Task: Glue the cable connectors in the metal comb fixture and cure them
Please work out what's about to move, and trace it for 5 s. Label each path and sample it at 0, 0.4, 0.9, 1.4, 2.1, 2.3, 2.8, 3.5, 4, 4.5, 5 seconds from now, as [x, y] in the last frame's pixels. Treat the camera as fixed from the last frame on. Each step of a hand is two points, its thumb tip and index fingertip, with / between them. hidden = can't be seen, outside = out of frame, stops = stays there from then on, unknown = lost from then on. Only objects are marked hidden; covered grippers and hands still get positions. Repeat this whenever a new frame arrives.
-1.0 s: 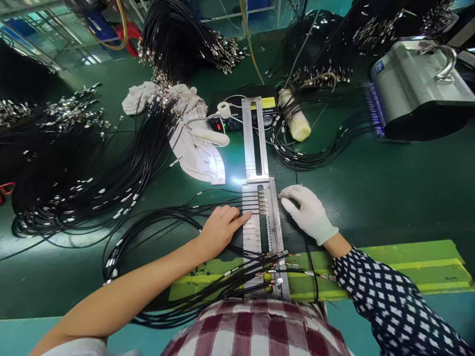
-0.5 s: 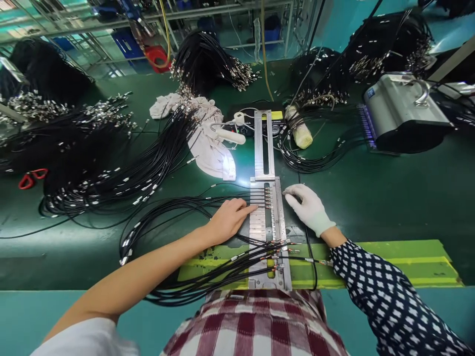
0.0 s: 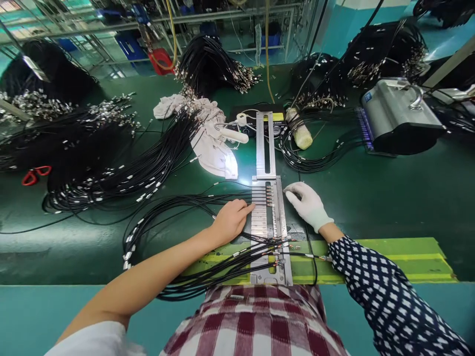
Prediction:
left hand: [245, 212]/[256, 207] [244, 233]/[240, 239] [246, 225]/[245, 230] [251, 211]/[254, 215] [250, 208]/[258, 210] [247, 210]/[256, 209] [248, 235]/[249, 230] [254, 213]/[259, 211] [251, 213]/[258, 212] [253, 212]/[259, 214] [258, 242]/[262, 235]
right hand: [288, 193]/[285, 195] [288, 194]/[285, 196] [289, 194]/[285, 196] [288, 194]/[285, 197] [288, 194]/[285, 197] [288, 193]/[285, 196] [289, 203]/[282, 202] [294, 198]/[288, 200] stops

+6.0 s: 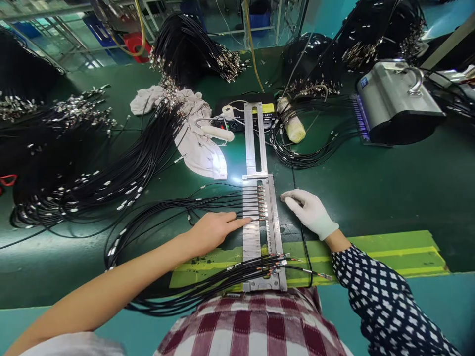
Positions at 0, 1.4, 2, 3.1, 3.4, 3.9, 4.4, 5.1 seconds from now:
metal comb fixture: [263, 230] [263, 230] [264, 233] [265, 213] stops
looped bundle of black cables: [176, 254] [178, 253] [179, 253] [185, 228] [182, 217] [189, 215] [189, 215] [183, 206]
left hand: [226, 221]/[249, 219] [232, 227]/[247, 219] [257, 215]/[255, 190] [231, 242]/[224, 241] [215, 244]/[213, 229] [97, 206]/[98, 217] [98, 192]/[90, 190] [170, 225]/[168, 225]
right hand: [286, 198]/[281, 200] [285, 197]/[280, 195] [270, 202]/[269, 191] [275, 189]/[273, 181] [274, 189]/[273, 181] [273, 189]/[274, 182] [272, 189]/[275, 182] [273, 190]/[272, 184]

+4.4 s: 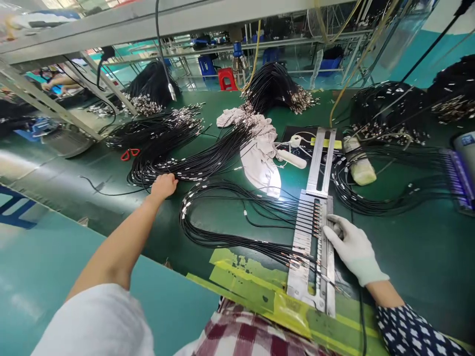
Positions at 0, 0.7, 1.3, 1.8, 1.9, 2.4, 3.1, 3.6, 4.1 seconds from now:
left hand: [181, 179]/[176, 176] [221, 224]/[219, 223] [237, 228]/[233, 229] [281, 234]/[281, 237] [289, 234]/[291, 236] [296, 236]/[300, 239] [285, 234]/[298, 236] [284, 241]/[298, 237] [274, 237]/[272, 241]
right hand: [325, 226]/[326, 218] [327, 227]/[324, 220] [326, 227]/[324, 221] [333, 237]/[329, 224] [332, 236]/[327, 225] [332, 236]/[326, 226] stops

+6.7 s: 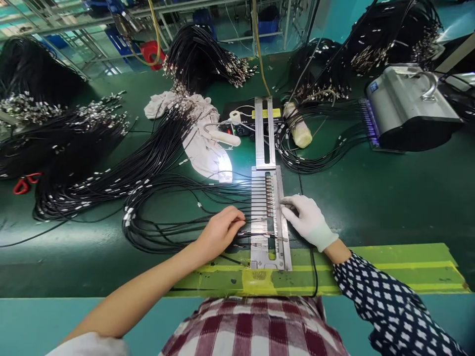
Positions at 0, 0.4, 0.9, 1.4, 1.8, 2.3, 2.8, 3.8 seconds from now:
left hand: [242, 221]/[243, 224] [253, 218]/[255, 221] [253, 223]/[255, 225] [241, 226]/[255, 220] [237, 233]/[241, 233] [237, 237]/[242, 232] [250, 231]/[249, 235] [250, 225]/[256, 224]

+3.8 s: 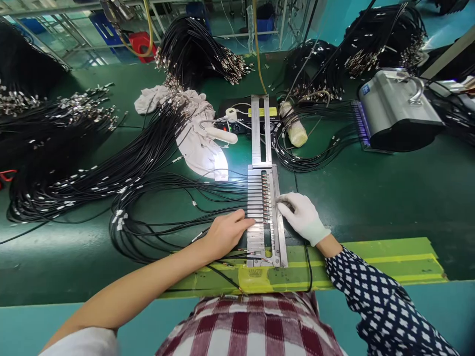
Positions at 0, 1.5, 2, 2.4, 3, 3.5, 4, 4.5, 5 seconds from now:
left hand: [247, 223]/[253, 222] [240, 230]/[251, 221] [232, 232]/[233, 236] [253, 228]/[253, 235] [254, 228]/[260, 230] [242, 247]/[249, 239] [214, 258]/[213, 261] [244, 243]/[249, 240] [247, 231]/[251, 232]
right hand: [280, 204]/[277, 204] [280, 205]/[277, 204] [281, 212]/[277, 208] stops

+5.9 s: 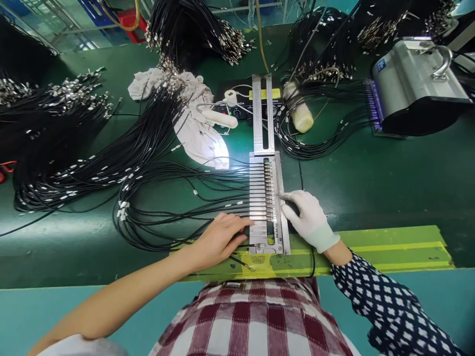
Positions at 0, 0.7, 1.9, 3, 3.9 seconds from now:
left hand: [244, 235]/[252, 228] [252, 228]/[262, 229] [224, 236]/[229, 235] [249, 235]/[256, 235] [258, 234]/[267, 235]

